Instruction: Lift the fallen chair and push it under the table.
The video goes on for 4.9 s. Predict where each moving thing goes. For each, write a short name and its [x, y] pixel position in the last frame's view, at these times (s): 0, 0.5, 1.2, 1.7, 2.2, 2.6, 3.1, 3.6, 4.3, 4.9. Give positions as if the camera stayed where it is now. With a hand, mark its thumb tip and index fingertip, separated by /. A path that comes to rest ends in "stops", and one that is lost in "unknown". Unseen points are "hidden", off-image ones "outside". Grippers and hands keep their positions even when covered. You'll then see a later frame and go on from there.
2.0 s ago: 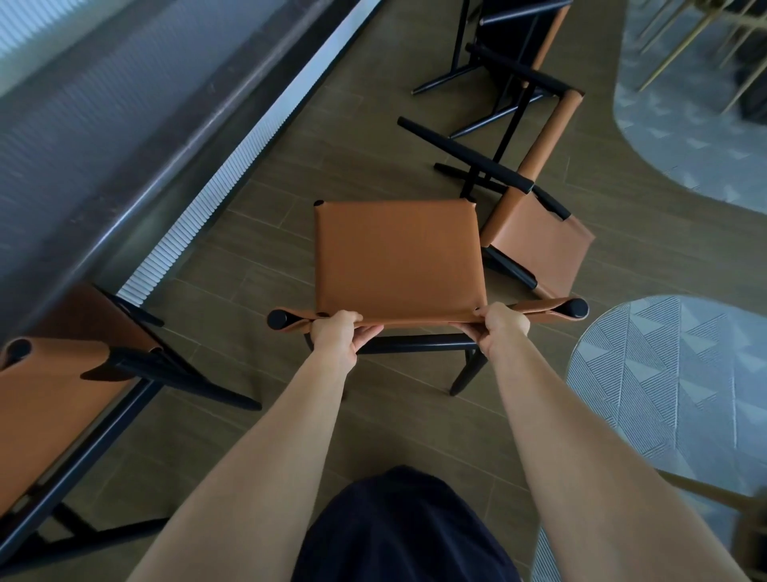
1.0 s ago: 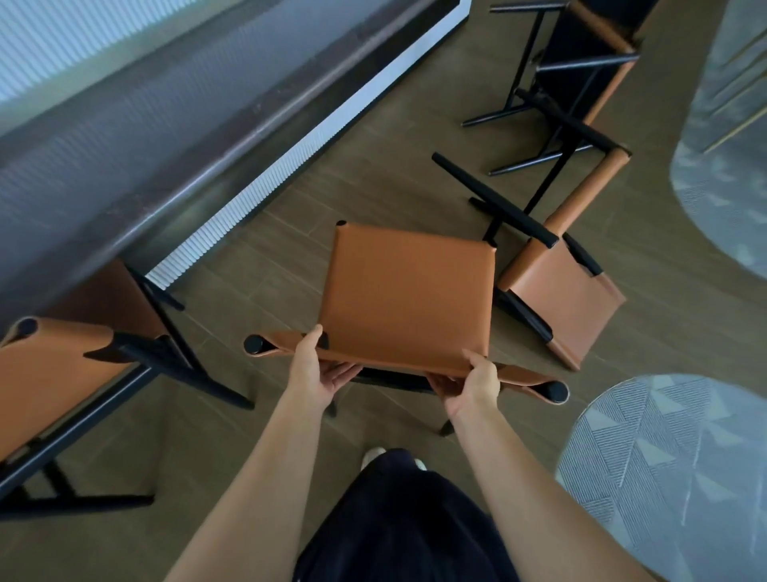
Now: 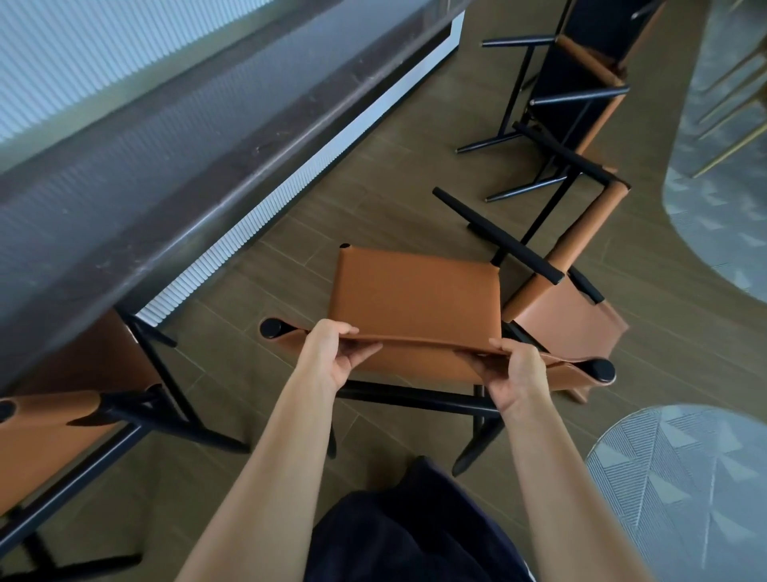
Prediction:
tan leather chair with black legs: [415, 336] [416, 318] [373, 304] [331, 272] [264, 238] [253, 243] [245, 244] [253, 249] [258, 249] [265, 252]
left hand: [359, 335]/[357, 322] [349, 302]/[340, 286] [302, 275]/[296, 265] [227, 222]/[225, 219] [149, 185]/[142, 182] [159, 205]/[148, 196] [153, 200]/[145, 192] [169, 210]/[164, 206] [218, 235]/[208, 235] [220, 233]/[211, 236]
right hand: [483, 346]/[488, 336] [479, 313]/[486, 298] [432, 241]/[432, 232] [355, 168]/[353, 160] [262, 132]/[264, 129] [252, 147]/[248, 148] [242, 144]/[241, 144] [258, 156]/[255, 154] [289, 178]/[283, 181] [286, 181]/[283, 175]

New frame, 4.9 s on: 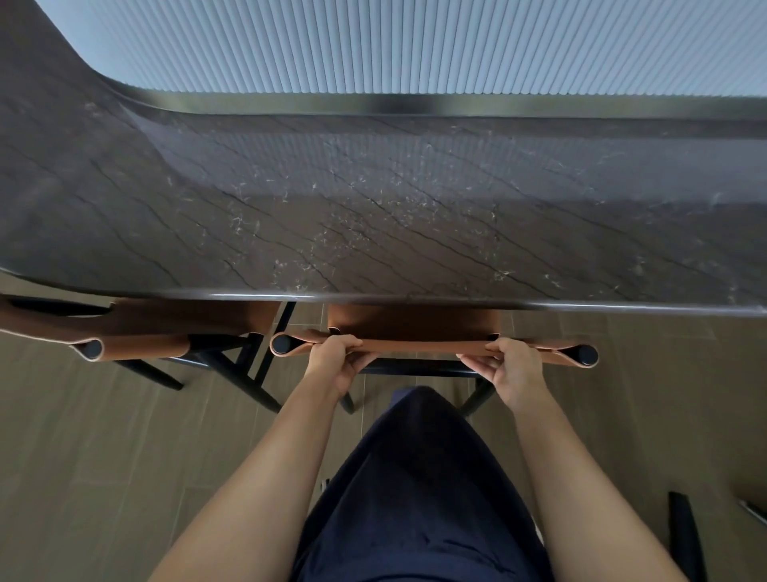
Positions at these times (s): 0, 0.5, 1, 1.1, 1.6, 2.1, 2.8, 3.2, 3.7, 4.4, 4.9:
left hand: [361, 346]/[357, 335] [360, 345]/[358, 337] [359, 346]/[363, 345] [360, 351]/[364, 348] [390, 397]/[408, 393] outside outside unknown
right hand: [483, 350]/[487, 341] [481, 352]/[483, 345] [495, 353]/[491, 353] [499, 358]/[490, 356] [525, 479]/[504, 449] outside unknown

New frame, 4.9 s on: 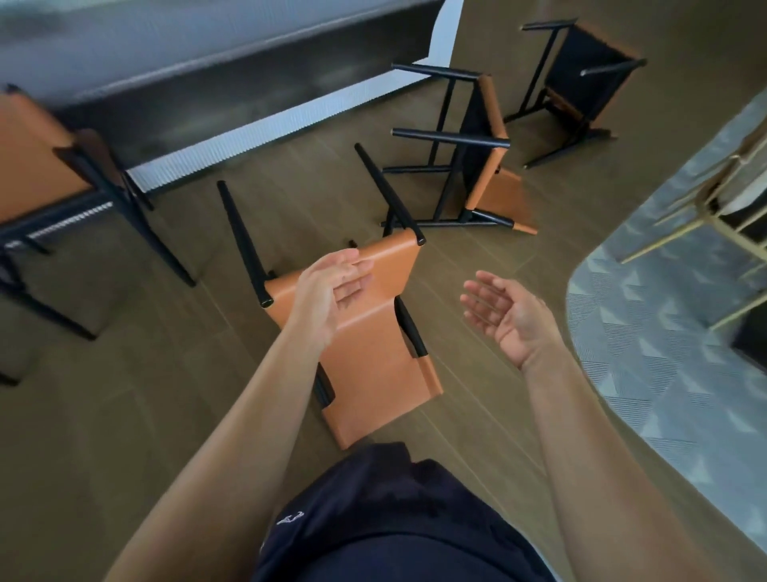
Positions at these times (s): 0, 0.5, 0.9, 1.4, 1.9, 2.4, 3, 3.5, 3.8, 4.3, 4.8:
left hand: [364, 268]/[361, 252] [356, 306]/[357, 290] [408, 324]/[410, 301] [434, 384]/[430, 361] [403, 398]/[401, 381] [388, 385]/[386, 382] [390, 383]/[387, 379] [386, 409]/[386, 400] [386, 416]/[385, 404] [387, 421]/[387, 407] [385, 426]/[383, 406]
right hand: [493, 283]/[476, 277] [483, 309]/[465, 304] [526, 291]/[509, 292] [532, 330]/[516, 333] [495, 355]/[481, 357] [427, 379]/[420, 381] [401, 380]/[392, 381] [402, 404]/[398, 405] [406, 411]/[400, 411] [402, 410]/[396, 410] [399, 408]/[394, 409]

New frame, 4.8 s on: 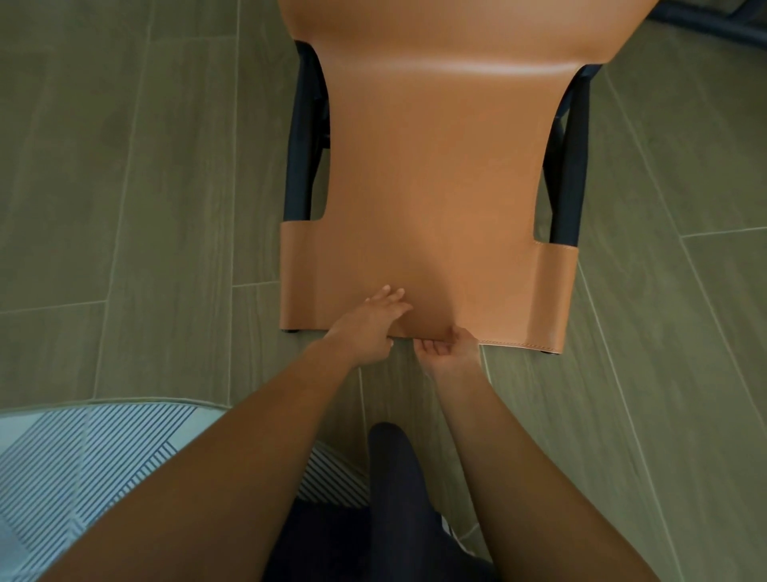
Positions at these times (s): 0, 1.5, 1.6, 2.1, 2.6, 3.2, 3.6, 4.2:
tan leather chair with black legs: [446, 72] outside outside outside outside outside outside outside
left hand: [390, 336]/[409, 296] outside outside unknown
right hand: [442, 321]/[430, 319] outside outside unknown

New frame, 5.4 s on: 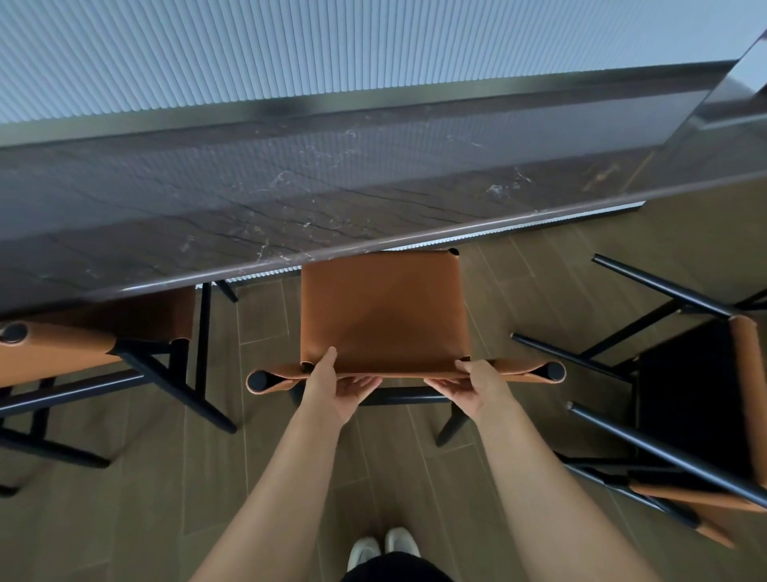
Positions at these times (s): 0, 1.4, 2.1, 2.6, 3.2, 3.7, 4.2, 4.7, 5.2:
tan leather chair with black legs: [386, 342] [397, 276] [397, 286] [355, 284] [323, 282] [319, 283] [327, 293] [330, 301] [331, 305]
left hand: [346, 347]/[351, 359] [345, 242]/[343, 236] [342, 267]/[339, 256] [302, 274]/[300, 265] [265, 263]/[276, 254] [267, 264]/[272, 255] [272, 294]/[267, 284] [275, 306]/[271, 297] [272, 281]/[277, 294]
right hand: [449, 368]/[451, 356] [443, 244]/[444, 239] [445, 269]/[446, 257] [403, 260]/[406, 249] [357, 246]/[370, 243] [358, 245]/[376, 243] [365, 272]/[381, 267] [368, 286]/[382, 280] [365, 282]/[370, 287]

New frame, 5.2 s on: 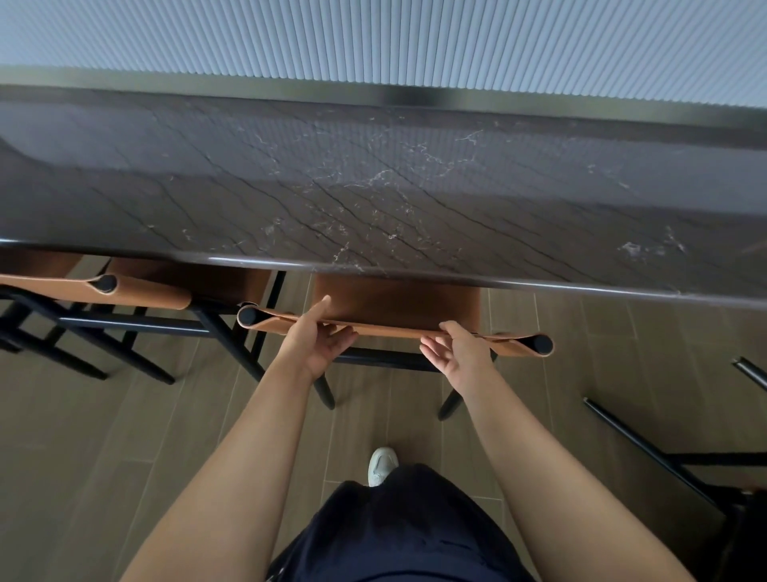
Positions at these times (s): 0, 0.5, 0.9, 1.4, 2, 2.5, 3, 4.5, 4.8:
left hand: [336, 300]/[339, 310] [374, 379]/[362, 359] [466, 487]/[466, 462] outside outside unknown
right hand: [434, 326]/[439, 329] [510, 413]/[493, 403] [654, 546]/[619, 524] outside outside unknown

